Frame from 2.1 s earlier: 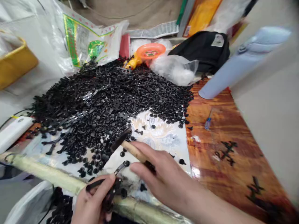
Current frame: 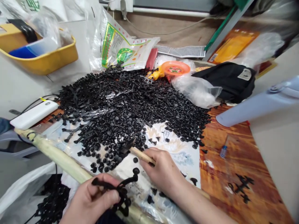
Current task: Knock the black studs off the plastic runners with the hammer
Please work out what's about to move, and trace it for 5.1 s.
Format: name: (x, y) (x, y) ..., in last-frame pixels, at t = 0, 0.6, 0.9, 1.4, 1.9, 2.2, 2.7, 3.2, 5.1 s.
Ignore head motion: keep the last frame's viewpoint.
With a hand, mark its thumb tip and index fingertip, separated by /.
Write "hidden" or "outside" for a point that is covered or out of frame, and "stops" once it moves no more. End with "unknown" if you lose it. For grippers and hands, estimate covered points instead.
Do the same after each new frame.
hammer with wooden handle: (142, 155) (156, 167) (158, 170) (158, 168) (158, 168) (163, 170) (163, 177) (149, 173) hidden
black plastic runner: (117, 190) (130, 191) (132, 189) (134, 187) (133, 187) (134, 187) (133, 191) (132, 189) hidden
left hand: (122, 188)/(118, 186) (132, 182)/(123, 201) (136, 179)/(120, 197) (137, 177)/(120, 191) (137, 177)/(119, 187) (136, 178)/(121, 185) (135, 180)/(120, 186) (134, 180)/(120, 185) unknown
right hand: (144, 162)/(143, 167) (162, 174)/(159, 184) (163, 176)/(159, 187) (164, 176)/(161, 186) (164, 177)/(159, 185) (167, 178)/(157, 173) (173, 189)/(161, 166) (163, 188)/(150, 169) (143, 119)/(138, 115)

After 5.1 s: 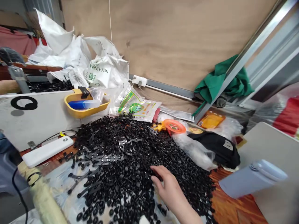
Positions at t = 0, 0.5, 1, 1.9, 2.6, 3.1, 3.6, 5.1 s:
black plastic runner: hidden hidden (142, 219) hidden outside outside outside outside
right hand: (155, 175)/(150, 168) (138, 142)/(139, 141) outside/(150, 219) outside/(169, 219) outside (168, 217)/(165, 217) outside outside

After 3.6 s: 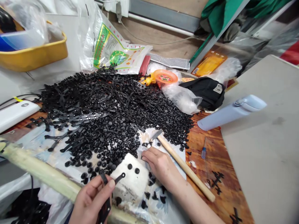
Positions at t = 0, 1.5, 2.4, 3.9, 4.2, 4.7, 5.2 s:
hammer with wooden handle: (182, 164) (182, 164) (180, 157) (154, 179) (153, 179) (158, 172) (158, 170)
black plastic runner: (107, 193) (110, 195) (118, 203) (120, 197) (118, 198) (134, 191) (137, 186)
left hand: (117, 177)/(113, 185) (119, 176)/(113, 184) (128, 178)/(122, 188) (132, 181)/(128, 186) (128, 185)/(121, 202) (138, 183)/(124, 195) (141, 179)/(127, 189)
right hand: (144, 157)/(141, 160) (156, 156)/(152, 156) (181, 163)/(175, 167) (161, 197)/(147, 173) (163, 191)/(149, 172) (166, 184)/(152, 171) (168, 186)/(152, 171)

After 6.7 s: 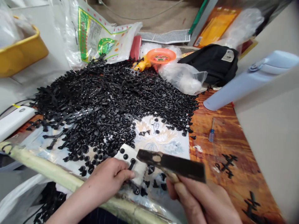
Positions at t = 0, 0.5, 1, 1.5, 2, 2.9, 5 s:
hammer with wooden handle: (171, 172) (143, 167) (156, 160) (155, 166) (149, 162) (147, 164) (155, 159)
black plastic runner: (130, 181) (129, 183) (121, 188) (125, 177) (117, 176) (121, 170) (123, 171)
right hand: (166, 181)/(150, 160) (157, 178)/(143, 161) (138, 179)/(141, 173) (140, 181)/(144, 177) (149, 170)/(150, 180) (154, 175)/(150, 180) (151, 171)/(139, 150)

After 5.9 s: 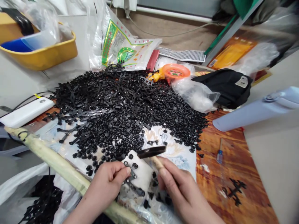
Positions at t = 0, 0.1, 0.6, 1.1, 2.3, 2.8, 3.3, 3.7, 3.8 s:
hammer with wooden handle: (157, 162) (160, 160) (158, 172) (134, 156) (151, 163) (152, 163) (168, 172) (163, 170) (144, 170)
black plastic runner: (130, 179) (135, 191) (133, 202) (112, 195) (125, 184) (126, 183) (122, 184) stops
left hand: (130, 168)/(118, 181) (135, 178)/(119, 190) (135, 207)/(136, 187) (125, 181)/(115, 186) (139, 171)/(127, 176) (140, 170)/(128, 176) (136, 169)/(127, 178) stops
right hand: (155, 171)/(147, 169) (148, 170)/(148, 171) (141, 186)/(143, 178) (134, 161)/(134, 165) (154, 172)/(152, 177) (155, 172)/(151, 175) (170, 189)/(161, 164) (161, 185)/(151, 162) (158, 184)/(145, 164)

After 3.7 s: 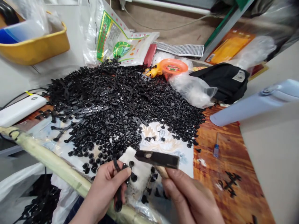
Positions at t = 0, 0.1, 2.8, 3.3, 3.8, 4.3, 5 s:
hammer with wooden handle: (160, 167) (142, 167) hidden (182, 154) stops
black plastic runner: hidden hidden hidden (127, 161) (118, 167) (110, 174) (119, 176)
right hand: (159, 181)/(149, 158) (155, 181)/(143, 161) (129, 90)/(131, 90) (127, 166)/(125, 166) unknown

